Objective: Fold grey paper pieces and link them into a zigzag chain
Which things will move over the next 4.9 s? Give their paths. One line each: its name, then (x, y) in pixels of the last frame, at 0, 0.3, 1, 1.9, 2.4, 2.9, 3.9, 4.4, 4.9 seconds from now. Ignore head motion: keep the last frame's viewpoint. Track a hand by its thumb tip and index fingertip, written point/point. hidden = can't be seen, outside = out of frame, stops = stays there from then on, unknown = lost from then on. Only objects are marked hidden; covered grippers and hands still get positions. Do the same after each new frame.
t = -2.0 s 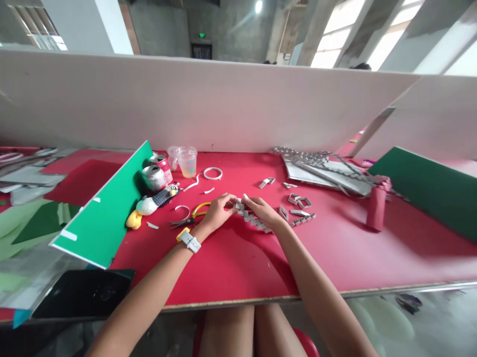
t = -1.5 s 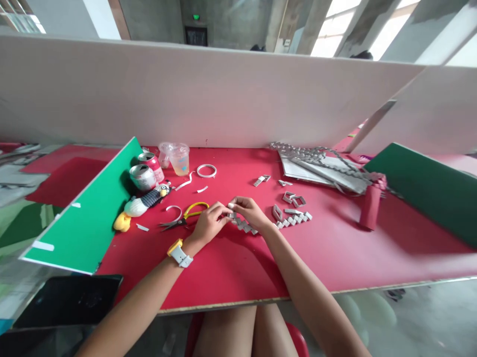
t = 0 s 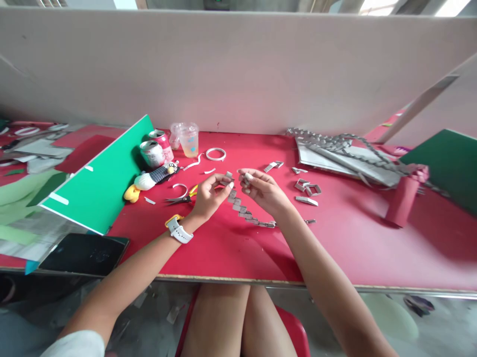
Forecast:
grey zigzag paper chain: (258, 222) (257, 218) (259, 219) (257, 232) (258, 233) (259, 236) (261, 241) (266, 241) (274, 235)
left hand: (233, 184)/(230, 183) (230, 181)/(224, 178) (232, 182)/(222, 181) (226, 182)/(227, 174) (222, 184)/(225, 179) (233, 186)/(232, 177) (231, 187)/(235, 181) (239, 191)/(237, 183) (237, 185)/(237, 185)
right hand: (247, 177)/(239, 173) (243, 180)/(240, 174) (242, 177)/(241, 172) (242, 179)/(242, 180) (237, 183)/(240, 179) (233, 183)/(237, 182) (239, 188)/(237, 182) (244, 189)/(241, 185) (246, 187)/(243, 182)

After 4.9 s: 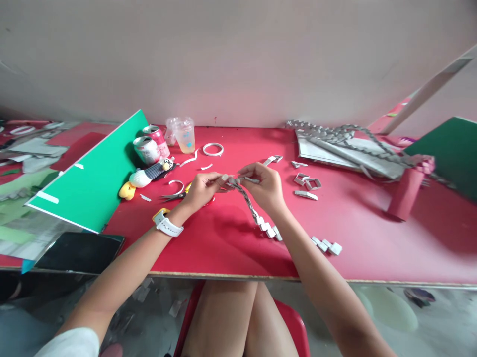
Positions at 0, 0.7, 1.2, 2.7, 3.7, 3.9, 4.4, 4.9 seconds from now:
folded grey paper piece: (247, 179) (240, 186) (238, 189) (240, 188) (240, 193) stops
left hand: (231, 181)/(232, 181) (223, 189)/(226, 190) (230, 191)/(230, 188) (235, 193)/(234, 190) (237, 194)/(234, 190) (236, 192)/(234, 189) (237, 195)/(232, 191) (238, 197)/(233, 195)
right hand: (241, 182)/(238, 177) (238, 188)/(234, 183) (239, 189)/(239, 185) (241, 187)/(239, 189) (244, 194)/(242, 194) (243, 193)/(240, 192) (244, 197)/(239, 196) (244, 196)/(242, 198)

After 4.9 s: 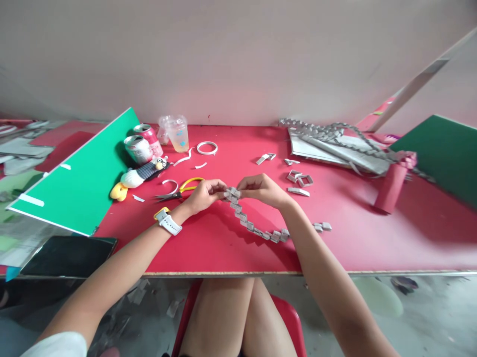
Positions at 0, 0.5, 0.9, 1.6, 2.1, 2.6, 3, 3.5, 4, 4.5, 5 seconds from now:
left hand: (233, 195)/(228, 193) (232, 193)/(227, 193) (232, 193)/(227, 194) (231, 191)/(228, 193) (229, 193)/(226, 195) (228, 196)/(229, 198) (228, 197)/(226, 197) (229, 194)/(229, 190) (229, 197)/(231, 187) (231, 198)/(231, 185) (230, 191)/(228, 183)

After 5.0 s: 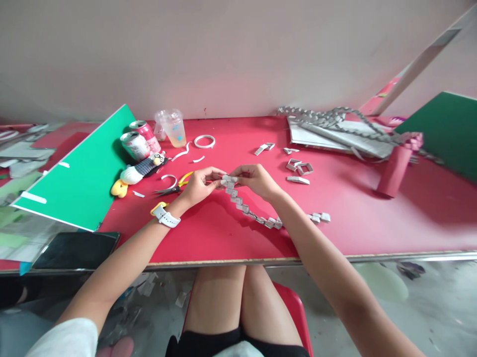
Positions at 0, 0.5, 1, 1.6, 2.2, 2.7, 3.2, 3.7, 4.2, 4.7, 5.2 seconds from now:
grey zigzag paper chain: (262, 221) (262, 221) (263, 219) (262, 220) (262, 216) (261, 216) (262, 227) (263, 221) (275, 213) (289, 194) (287, 192)
left hand: (227, 182)/(226, 175) (228, 181)/(225, 176) (228, 183)/(225, 175) (227, 181)/(223, 171) (226, 178)/(221, 172) (224, 179)/(224, 173) (231, 187)/(226, 171) (227, 178)/(222, 180) (234, 195)/(240, 198) (230, 205)/(241, 200) (231, 200)/(241, 197)
right hand: (233, 180)/(231, 179) (235, 181)/(231, 180) (233, 179)/(229, 181) (235, 179)/(232, 180) (233, 177)/(229, 176) (235, 176)/(231, 174) (228, 185)/(228, 171) (226, 181)/(218, 184) (236, 204)/(247, 206) (238, 207)/(246, 205) (239, 196)/(246, 203)

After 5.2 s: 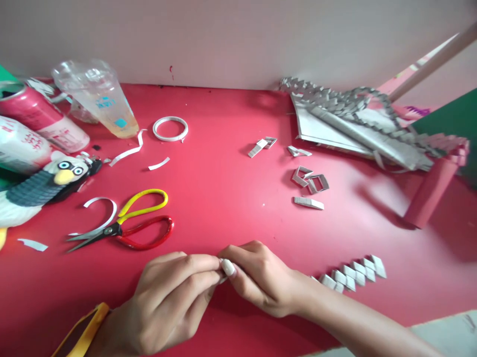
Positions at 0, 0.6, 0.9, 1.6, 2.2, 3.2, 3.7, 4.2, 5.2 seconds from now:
grey zigzag paper chain: (322, 282) (302, 307) (286, 288) (303, 316) (277, 318) (279, 325) (275, 336) (274, 330) (270, 337)
folded grey paper piece: (309, 202) (309, 202) (320, 204) (197, 214) (202, 218) (198, 234) (196, 234) (187, 227) (204, 224)
left hand: (208, 277)/(226, 271) (225, 224)/(225, 225) (329, 213)/(335, 206) (198, 230)/(218, 210) (199, 236)/(208, 207) (208, 253)/(208, 246) (207, 252)/(203, 251) (197, 241)/(188, 239) (192, 250)/(178, 237)
right hand: (223, 270)/(235, 278) (227, 219)/(221, 230) (222, 220)/(220, 241) (238, 205)/(225, 230) (220, 212)/(210, 215) (216, 214)/(212, 229) (217, 222)/(216, 233) (207, 247)/(204, 232) (214, 256)/(202, 246)

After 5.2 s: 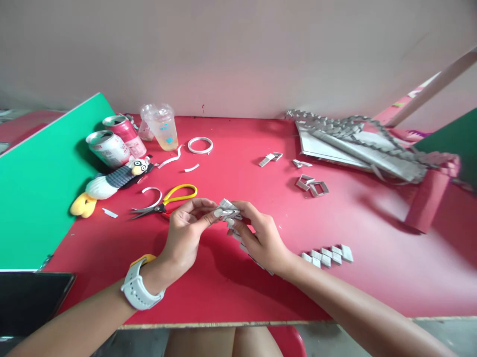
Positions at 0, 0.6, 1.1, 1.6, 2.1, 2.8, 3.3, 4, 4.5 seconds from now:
left hand: (221, 211)/(211, 205) (224, 222)/(235, 203) (224, 213)/(217, 219) (222, 214)/(214, 224) (224, 214)/(221, 218) (226, 211)/(224, 208) (223, 215)/(220, 208) (223, 213)/(226, 216) (225, 214)/(225, 215)
right hand: (234, 221)/(226, 212) (237, 210)/(233, 192) (236, 216)/(225, 195) (231, 219)/(221, 199) (232, 216)/(222, 195) (235, 210)/(237, 200) (233, 215)/(244, 217) (237, 226)/(237, 227) (237, 225)/(236, 225)

